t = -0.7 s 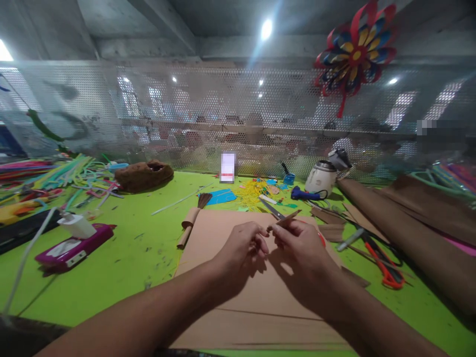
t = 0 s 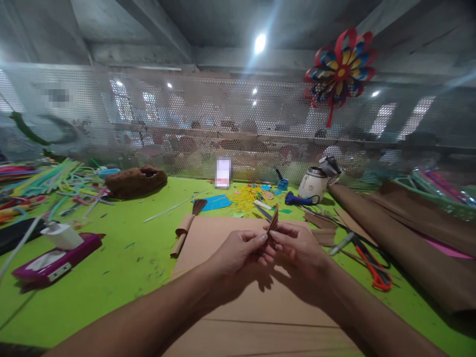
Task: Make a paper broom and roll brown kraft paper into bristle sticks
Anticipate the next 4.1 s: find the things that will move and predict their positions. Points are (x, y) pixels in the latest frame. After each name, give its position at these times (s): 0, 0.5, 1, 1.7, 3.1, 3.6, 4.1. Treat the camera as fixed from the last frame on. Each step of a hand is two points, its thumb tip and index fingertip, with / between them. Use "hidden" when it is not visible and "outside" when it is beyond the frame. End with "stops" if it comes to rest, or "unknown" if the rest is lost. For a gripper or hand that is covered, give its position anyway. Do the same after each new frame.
partly rolled brown kraft paper piece: (273, 222) (267, 234) (266, 241) (263, 241) (270, 230) stops
left hand: (271, 237)/(275, 250) (266, 242)/(266, 254) (261, 251)/(257, 264) (261, 250)/(254, 255) (267, 235)/(272, 231) (268, 242)/(277, 242) (265, 239)/(267, 249)
right hand: (273, 233)/(266, 235) (293, 210)/(290, 220) (317, 234)/(321, 239) (349, 221)/(355, 228) (274, 243)/(269, 229) (277, 234)/(273, 221) (278, 237)/(272, 234)

